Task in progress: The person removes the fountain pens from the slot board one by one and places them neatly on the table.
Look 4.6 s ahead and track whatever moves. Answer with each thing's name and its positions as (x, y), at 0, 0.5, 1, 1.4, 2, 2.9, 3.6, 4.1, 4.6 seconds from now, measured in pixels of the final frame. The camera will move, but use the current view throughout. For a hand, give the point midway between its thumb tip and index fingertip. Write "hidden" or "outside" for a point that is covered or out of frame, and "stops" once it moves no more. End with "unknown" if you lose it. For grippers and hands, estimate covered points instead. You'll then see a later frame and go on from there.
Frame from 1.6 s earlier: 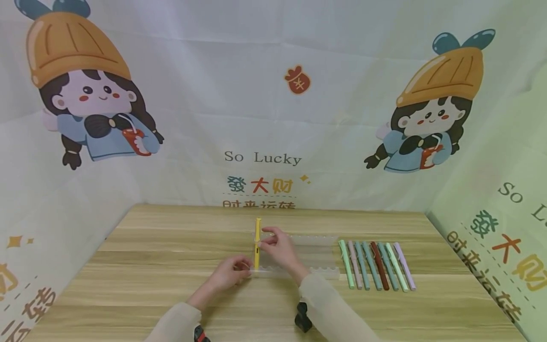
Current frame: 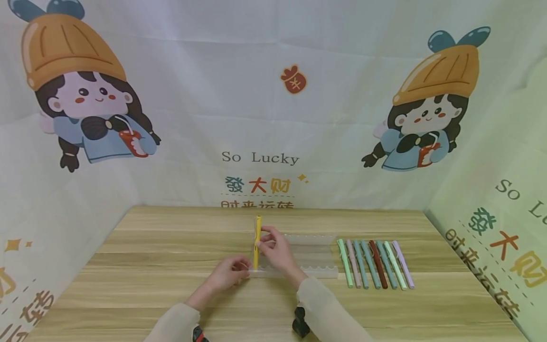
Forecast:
yellow fountain pen: (257, 242) (269, 234) (295, 232) (319, 233) (356, 240) (408, 253) (417, 265) (415, 266) (412, 264)
right hand: (253, 231) (265, 223) (289, 220) (312, 221) (346, 227) (392, 240) (401, 251) stops

